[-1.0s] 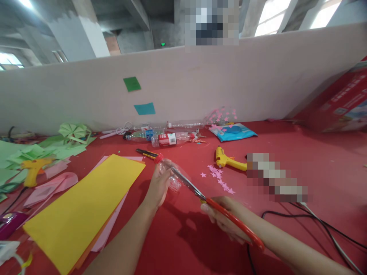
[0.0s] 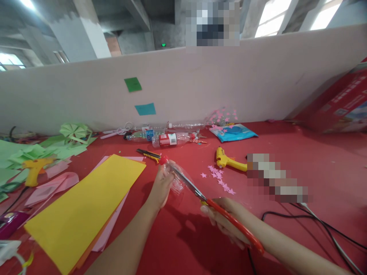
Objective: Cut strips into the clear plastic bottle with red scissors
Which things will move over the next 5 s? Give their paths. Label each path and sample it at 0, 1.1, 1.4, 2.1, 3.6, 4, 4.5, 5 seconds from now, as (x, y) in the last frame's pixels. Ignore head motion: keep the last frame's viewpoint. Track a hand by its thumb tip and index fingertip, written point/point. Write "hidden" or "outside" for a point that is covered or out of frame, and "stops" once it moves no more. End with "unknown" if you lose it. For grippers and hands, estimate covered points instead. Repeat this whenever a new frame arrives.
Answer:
clear plastic bottle top with red cap: (174, 175) (178, 180) (176, 176) (165, 169) stops
left hand: (178, 171)/(172, 164) (182, 175)/(177, 167) (184, 175)/(178, 166) (161, 163)/(162, 161) stops
right hand: (197, 208)/(214, 222) (196, 207)/(214, 220) (198, 201)/(210, 220) (198, 207)/(218, 216) (199, 209)/(214, 223) (197, 210)/(213, 226) stops

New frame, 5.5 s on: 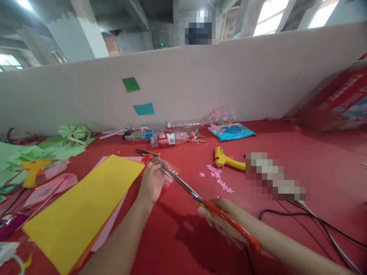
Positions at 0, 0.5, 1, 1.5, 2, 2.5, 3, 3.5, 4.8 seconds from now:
red-handled scissors: (204, 202) (205, 201) (205, 201) (205, 201) (205, 200) (205, 199) (206, 199) (204, 198) (210, 184)
clear plastic bottle top with red cap: (164, 169) (168, 170) (170, 172) (170, 172) (171, 173) (172, 175) (175, 177) (175, 177) (173, 173)
left hand: (161, 165)/(159, 161) (165, 166)/(163, 162) (167, 167)/(163, 163) (169, 168)/(165, 162) (174, 171)/(170, 165) (175, 173)/(171, 165) (179, 174)/(174, 166) (179, 174)/(176, 168) (168, 164)/(175, 165)
right hand: (192, 209)/(211, 223) (194, 205)/(210, 222) (194, 206)/(210, 222) (192, 208)/(211, 221) (194, 206)/(210, 220) (194, 203)/(210, 219) (194, 205)/(211, 220) (196, 201)/(209, 220) (200, 187)/(205, 200)

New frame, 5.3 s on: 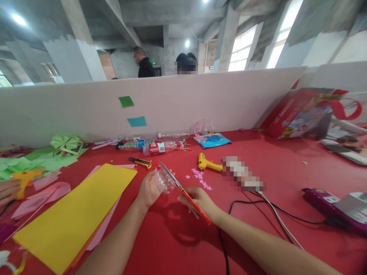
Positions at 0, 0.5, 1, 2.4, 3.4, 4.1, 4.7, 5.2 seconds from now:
red-handled scissors: (183, 191) (187, 187) (191, 183) (187, 197) (187, 200) stops
clear plastic bottle top with red cap: (163, 180) (163, 180) (165, 178) (154, 175) stops
left hand: (159, 170)/(165, 169) (157, 175)/(161, 168) (161, 173)/(163, 168) (155, 168)/(155, 169) (156, 168)/(152, 169) stops
right hand: (174, 198)/(187, 203) (178, 189)/(187, 200) (182, 185)/(188, 197) (180, 206)/(193, 216) (179, 207)/(192, 217) (179, 206)/(190, 219) (178, 205)/(189, 219) (176, 208)/(192, 220)

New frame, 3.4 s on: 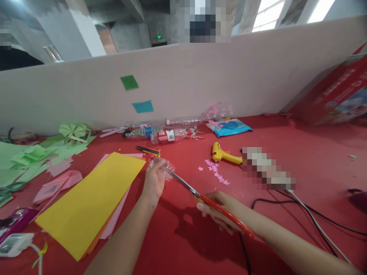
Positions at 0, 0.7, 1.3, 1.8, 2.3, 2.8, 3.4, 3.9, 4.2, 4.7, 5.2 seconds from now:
clear plastic bottle top with red cap: (163, 167) (162, 166) (162, 166) (162, 166) (166, 168) (165, 167) (169, 169) (173, 169) (176, 171) (176, 171) (173, 170)
left hand: (165, 160)/(160, 161) (167, 160)/(161, 159) (168, 160)/(162, 160) (167, 160)/(160, 161) (170, 163)/(162, 160) (170, 163)/(161, 159) (172, 165)/(164, 160) (175, 165)/(168, 161) (181, 169)/(171, 162) (179, 171)/(171, 162) (179, 172)/(171, 162)
right hand: (193, 206)/(207, 216) (193, 205)/(205, 218) (192, 204)/(203, 218) (190, 206)/(207, 218) (193, 203)/(206, 219) (190, 201)/(205, 217) (191, 203)/(208, 215) (191, 203)/(209, 215) (193, 198)/(207, 213) stops

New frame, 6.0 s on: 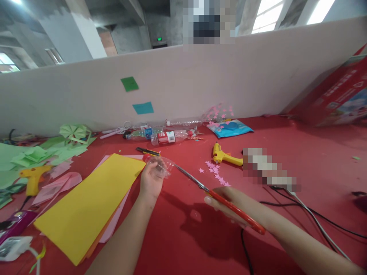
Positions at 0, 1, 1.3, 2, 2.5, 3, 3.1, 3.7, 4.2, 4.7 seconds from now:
red-handled scissors: (209, 192) (209, 189) (205, 194) (203, 201) stops
clear plastic bottle top with red cap: (161, 165) (165, 166) (165, 167) (164, 169) (165, 171) (164, 170) (164, 170) (168, 169) (172, 172) (172, 171)
left hand: (158, 163)/(155, 159) (169, 165)/(164, 158) (170, 164)/(164, 160) (166, 162)/(162, 163) (167, 163)/(163, 163) (167, 162)/(162, 163) (166, 162)/(162, 162) (170, 162)/(162, 160) (173, 165)/(166, 161) (174, 167)/(165, 161)
right hand: (201, 201)/(221, 208) (199, 191)/(211, 210) (198, 199)/(210, 213) (196, 206)/(210, 223) (195, 205)/(208, 223) (191, 210)/(209, 222) (191, 207)/(209, 221) (190, 207)/(207, 222) (193, 203)/(208, 221) (190, 204)/(209, 220)

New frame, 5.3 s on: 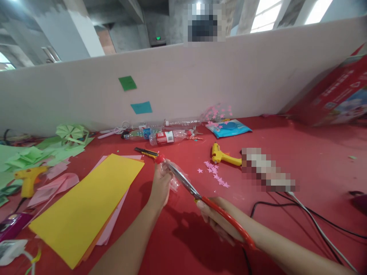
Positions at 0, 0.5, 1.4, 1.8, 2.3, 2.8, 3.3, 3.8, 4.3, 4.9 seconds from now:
red-handled scissors: (202, 199) (203, 197) (204, 196) (204, 195) (207, 193) (206, 196) (206, 192) (204, 197) (205, 198) (203, 202)
clear plastic bottle top with red cap: (173, 173) (173, 172) (170, 173) (164, 168) (160, 166) (160, 168) (163, 167) (163, 171) (160, 168) (164, 169)
left hand: (177, 170)/(168, 162) (177, 171)/(168, 162) (178, 173)/(170, 163) (168, 168)/(160, 160) (159, 162)/(156, 159) (160, 162)/(155, 160) (163, 162)/(161, 159) (167, 165)/(162, 162) (163, 162)/(157, 160) (167, 163)/(161, 161)
right hand: (193, 201)/(207, 220) (195, 199)/(207, 219) (194, 200)/(212, 218) (195, 200)/(209, 216) (198, 207)/(217, 210) (197, 204)/(215, 215) (198, 195)/(211, 212) (194, 204)/(210, 216) (196, 203)/(210, 219) (193, 206)/(207, 224)

